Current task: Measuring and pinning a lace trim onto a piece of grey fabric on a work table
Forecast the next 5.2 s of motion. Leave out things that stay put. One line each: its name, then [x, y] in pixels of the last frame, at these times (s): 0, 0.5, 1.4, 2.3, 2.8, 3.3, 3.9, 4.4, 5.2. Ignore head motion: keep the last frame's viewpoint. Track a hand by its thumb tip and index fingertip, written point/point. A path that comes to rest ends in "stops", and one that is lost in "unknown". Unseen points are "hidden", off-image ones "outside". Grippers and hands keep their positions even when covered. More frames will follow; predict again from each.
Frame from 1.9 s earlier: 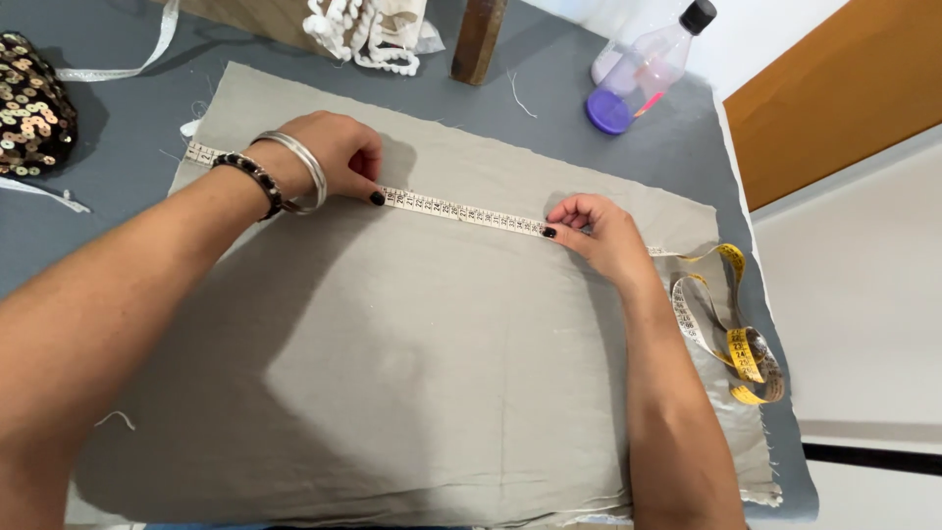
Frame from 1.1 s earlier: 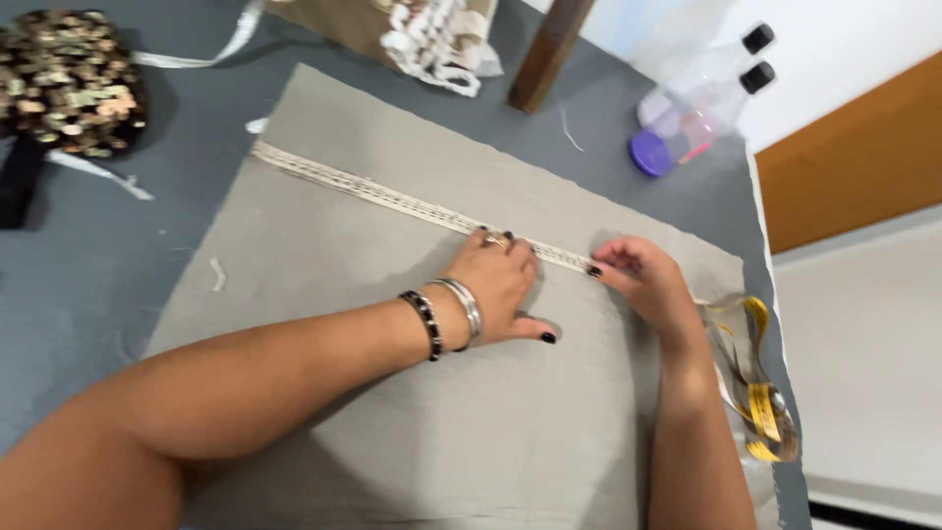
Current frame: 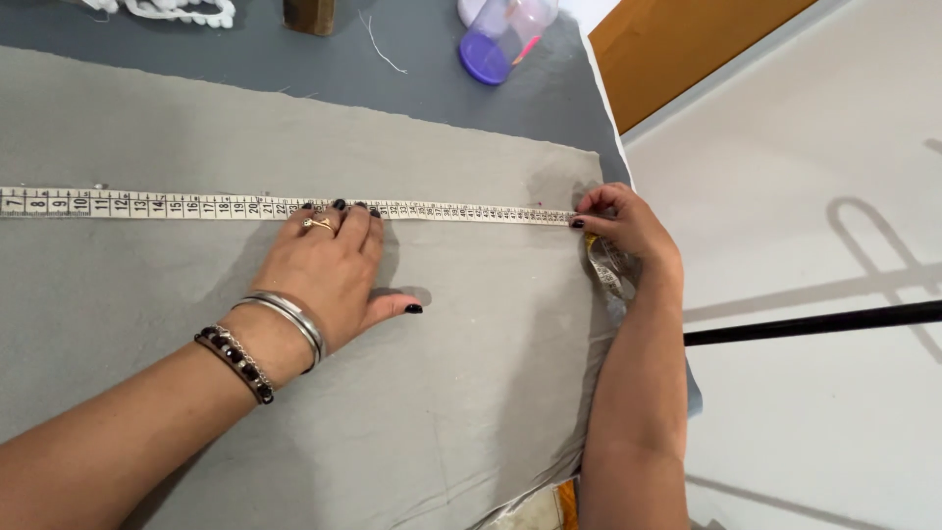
white and yellow measuring tape: [442, 212] [440, 211] [440, 213] [387, 210] stops
green-headed sewing pin: hidden hidden hidden hidden hidden outside [176, 175] [435, 355] [390, 199]
left hand: [409, 306]/[370, 223] [405, 307]/[369, 223] [414, 308]/[372, 223] [422, 295]/[385, 240] unknown
right hand: [574, 226]/[581, 209] [585, 218]/[593, 212] [620, 213]/[622, 208] [431, 49]/[416, 1] outside outside [194, 177]/[171, 169] [461, 363]/[441, 350] [410, 198]/[393, 195]

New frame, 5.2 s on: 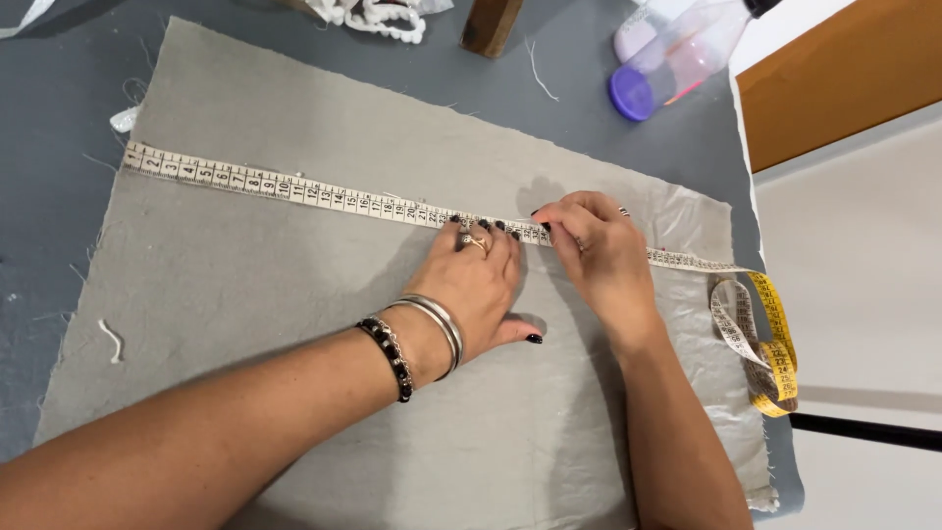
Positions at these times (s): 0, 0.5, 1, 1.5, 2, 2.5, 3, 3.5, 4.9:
right hand: [555, 225]/[540, 219] [553, 227]/[540, 221] [552, 228]/[539, 224] [552, 227]/[540, 222] [549, 228]/[538, 222] [554, 228]/[541, 222] [551, 228]/[538, 220] [548, 227]/[535, 220] [535, 220]/[532, 210]

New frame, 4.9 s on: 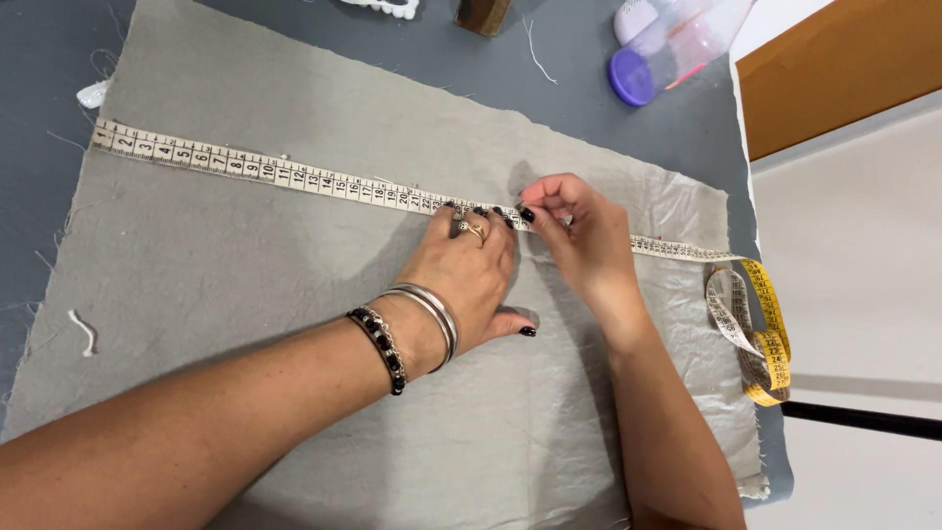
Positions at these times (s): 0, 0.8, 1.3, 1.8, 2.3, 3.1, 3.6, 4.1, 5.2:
left hand: [529, 326]/[503, 233] [527, 328]/[511, 229] [527, 327]/[511, 230] [522, 328]/[509, 233] [521, 329]/[507, 232] [522, 327]/[509, 232] [524, 323]/[497, 244] [484, 301]/[460, 216] [366, 236]/[326, 154]
right hand: [531, 208]/[527, 197] [540, 206]/[550, 186] [548, 200]/[553, 188] [537, 208]/[552, 185] [551, 221]/[530, 212] [512, 207]/[509, 186] [692, 193]/[731, 146] outside [85, 255]/[82, 227]

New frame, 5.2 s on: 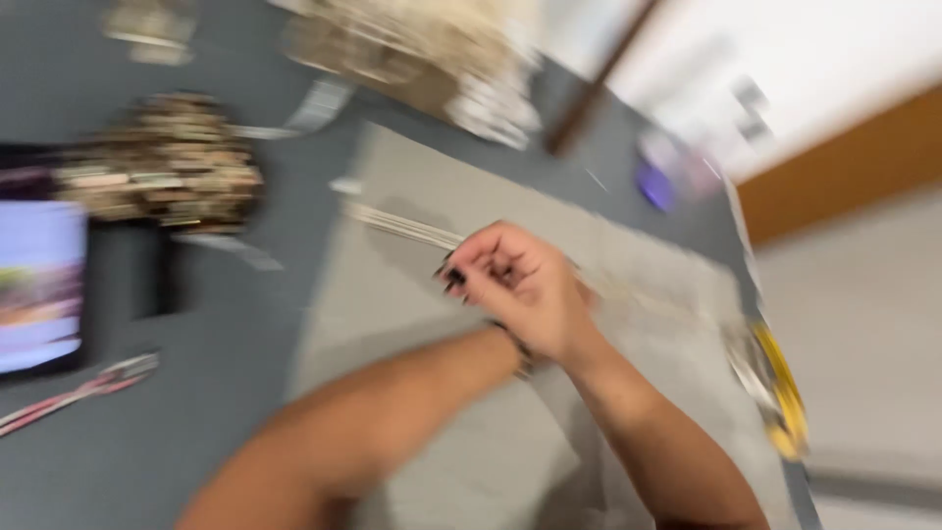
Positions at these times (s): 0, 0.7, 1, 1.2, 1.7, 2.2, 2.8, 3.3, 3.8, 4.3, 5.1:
sewing pin: [445, 275] [731, 351] [709, 350] [710, 350] [706, 348] [707, 349] [707, 350] [708, 350] [709, 350] [617, 308] [675, 331]
left hand: [516, 306]/[500, 248] [604, 388]/[593, 326] [615, 378]/[594, 327] [630, 364]/[605, 325] [713, 461]/[695, 385] [714, 454]/[698, 385] [706, 447]/[683, 378] [722, 447]/[695, 378] [617, 396]/[603, 321] [615, 398]/[600, 327] [609, 394]/[603, 324]
right hand: [458, 269]/[452, 256] [738, 358]/[735, 350] [717, 356]/[711, 351] [716, 354]/[711, 348] [713, 352]/[708, 346] [714, 352]/[708, 347] [713, 351]/[709, 348] [714, 352]/[708, 349] [715, 353]/[711, 349] [620, 318]/[620, 306] [681, 333]/[674, 328]

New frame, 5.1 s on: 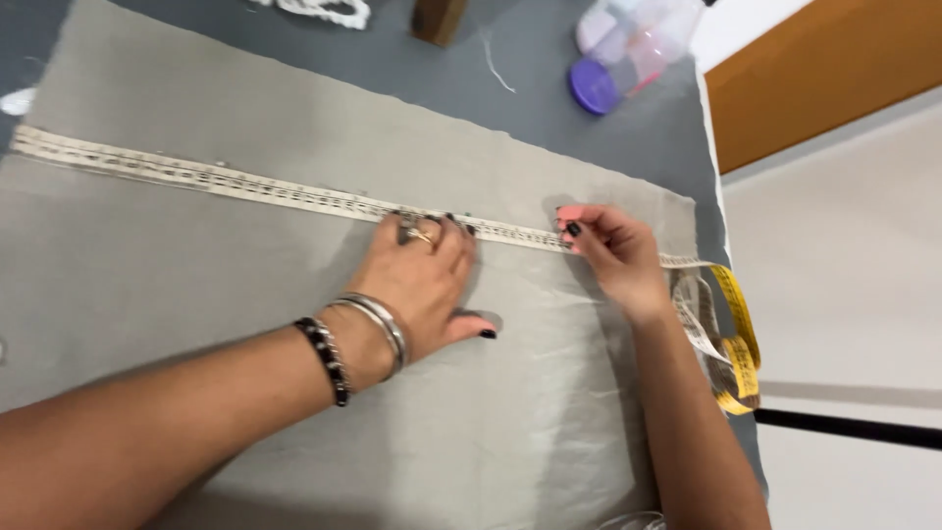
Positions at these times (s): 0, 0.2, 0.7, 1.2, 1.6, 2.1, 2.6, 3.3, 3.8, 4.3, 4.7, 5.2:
white and yellow measuring tape: [515, 236] [515, 236] [515, 236] [515, 236] [515, 236] [515, 236] [515, 236] [551, 240] stops
left hand: [483, 325]/[464, 236] [489, 318]/[462, 237] [570, 341]/[538, 253] stops

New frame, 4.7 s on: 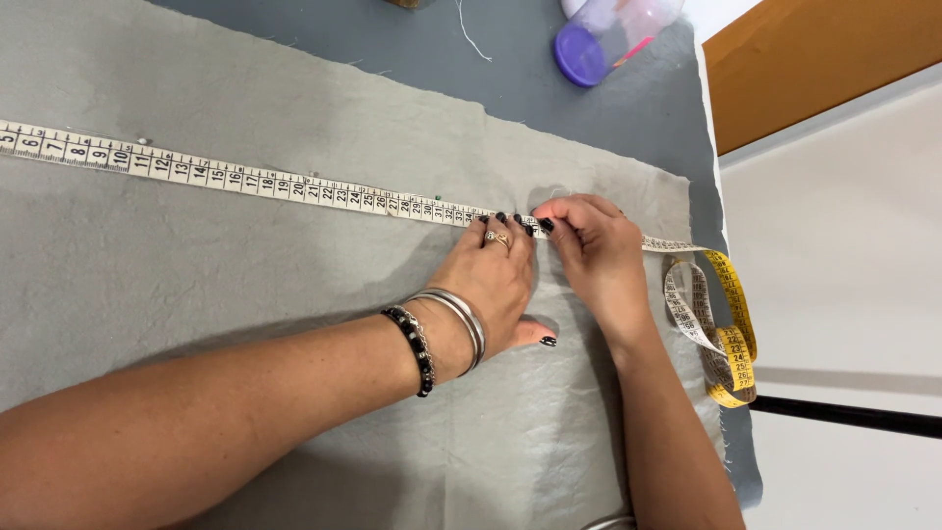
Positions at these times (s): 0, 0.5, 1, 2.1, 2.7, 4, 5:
left hand: [549, 335]/[521, 240] [552, 334]/[524, 242] [550, 329]/[525, 239] [546, 332]/[528, 238] [542, 333]/[526, 237] [524, 324]/[519, 234] [524, 325]/[522, 234]
right hand: [549, 218]/[541, 219] [546, 219]/[538, 218] [546, 217]/[538, 214] [546, 218]/[549, 190] [543, 229]/[540, 219] [548, 228]/[545, 219] [548, 226]/[543, 209]

